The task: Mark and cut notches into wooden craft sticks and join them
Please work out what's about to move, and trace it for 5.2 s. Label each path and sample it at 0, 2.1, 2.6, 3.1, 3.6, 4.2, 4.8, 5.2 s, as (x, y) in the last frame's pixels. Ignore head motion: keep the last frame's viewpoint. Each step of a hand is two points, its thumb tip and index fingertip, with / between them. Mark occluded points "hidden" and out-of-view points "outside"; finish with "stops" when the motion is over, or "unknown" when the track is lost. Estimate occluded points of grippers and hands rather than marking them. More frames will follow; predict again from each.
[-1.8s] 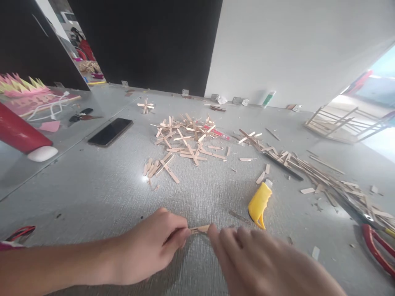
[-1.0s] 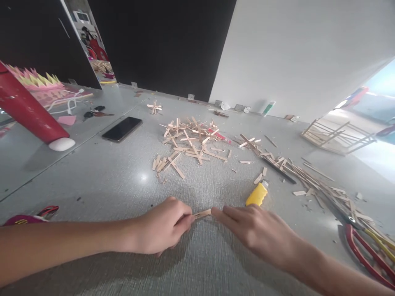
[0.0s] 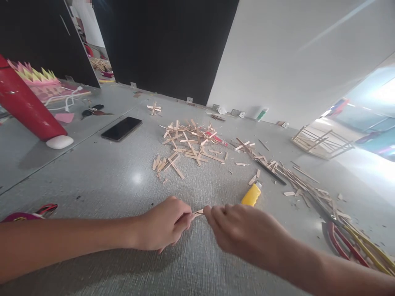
notched wooden craft stick: (196, 214) (193, 199) (200, 214) (199, 196) (202, 196) (206, 204) stops
left hand: (197, 219)/(180, 232) (209, 197)/(200, 209) (219, 211)/(200, 210) (209, 198)/(202, 174) (204, 198)/(201, 208) (201, 205)/(200, 209) (200, 194)/(203, 202) (195, 196)/(203, 191)

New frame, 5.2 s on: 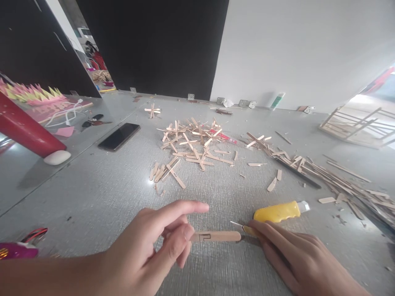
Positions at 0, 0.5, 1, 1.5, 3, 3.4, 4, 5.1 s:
notched wooden craft stick: (209, 236) (208, 239) (201, 242) (200, 237) (198, 221) (202, 228) (245, 203) (215, 215)
slim yellow-brown craft knife: (254, 234) (255, 234) (237, 247) (213, 242) (243, 257) stops
large yellow utility knife: (279, 212) (279, 212) (279, 212) (279, 212) (279, 212) (279, 212) hidden (281, 192)
left hand: (189, 224)/(204, 211) (186, 231)/(208, 221) (192, 233)/(185, 253) (198, 230)/(186, 248) (198, 222)/(187, 233) (205, 223)/(189, 236) (252, 206)/(231, 225) (205, 211)/(223, 213)
right hand: (269, 238)/(250, 226) (268, 238)/(250, 227) (267, 273)/(234, 237) (240, 266)/(216, 236) (331, 192)/(292, 182) (317, 207)/(287, 205) unknown

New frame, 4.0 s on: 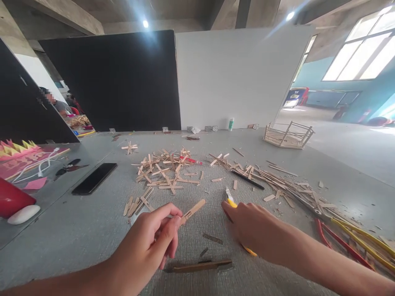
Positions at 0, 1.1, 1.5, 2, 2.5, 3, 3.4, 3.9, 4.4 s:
notched wooden craft stick: (187, 215) (182, 235) (176, 241) (176, 240) (180, 252) (176, 265) stops
large yellow utility knife: hidden (223, 201) (233, 193) (226, 177) (237, 190) (239, 228) (231, 235) (228, 257) (223, 258)
left hand: (185, 216)/(181, 237) (173, 234)/(188, 231) (171, 235)/(172, 247) (165, 233)/(175, 236) (181, 283)/(186, 235) (172, 295)/(188, 250) (171, 294)/(188, 248) (174, 291)/(190, 249) (175, 293)/(191, 249)

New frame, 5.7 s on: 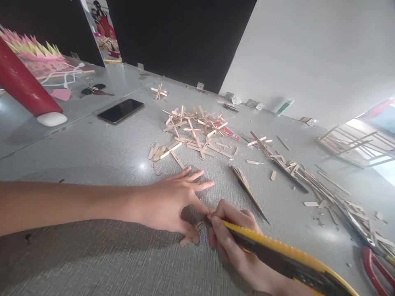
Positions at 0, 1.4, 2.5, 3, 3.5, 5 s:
left hand: (201, 245)/(217, 225) (200, 245)/(215, 230) (199, 241)/(211, 231) (200, 243)/(209, 234) (199, 244)/(211, 233) (199, 240)/(207, 234)

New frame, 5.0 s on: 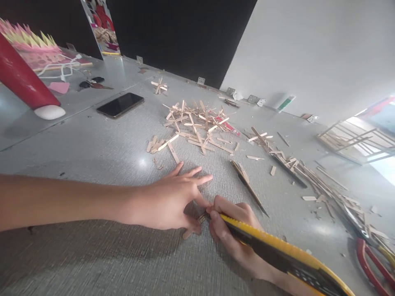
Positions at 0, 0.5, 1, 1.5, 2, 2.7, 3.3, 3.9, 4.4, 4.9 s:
notched wooden craft stick: (201, 220) (202, 220) (204, 221) (192, 221) (200, 197) (211, 187) (215, 191) (205, 209) (206, 213) (200, 212)
slim yellow-brown craft knife: (249, 187) (249, 187) (249, 187) (249, 187) (249, 187) (334, 222) (266, 178) (222, 169) stops
large yellow utility knife: hidden (279, 261) (291, 250) (267, 218) (283, 203) (291, 172) (291, 172) (291, 172) (269, 179) (295, 201)
left hand: (200, 231)/(209, 226) (198, 230)/(213, 222) (200, 232)/(214, 222) (181, 208)/(187, 219) (200, 198)/(197, 196) (215, 191)/(204, 206) (228, 207)/(204, 217) (209, 215)/(189, 230) (203, 237)/(219, 210) (196, 233)/(214, 205)

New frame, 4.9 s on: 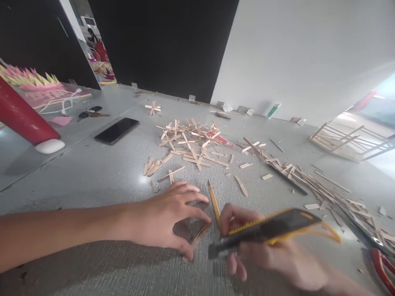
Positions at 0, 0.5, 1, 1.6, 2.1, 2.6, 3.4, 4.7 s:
large yellow utility knife: (275, 229) (279, 249) (273, 256) (276, 263) (268, 266) (271, 281) (278, 271) (278, 273)
left hand: (196, 262)/(213, 226) (201, 279)/(218, 229) (204, 283)/(223, 226) (204, 281)/(221, 230) (205, 269)/(217, 231) (206, 266)/(211, 237) (207, 267)/(212, 241) (206, 263)/(213, 240)
right hand: (241, 247)/(229, 242) (207, 243)/(215, 242) (211, 233)/(219, 244) (210, 231)/(220, 245) (205, 228)/(220, 250) stops

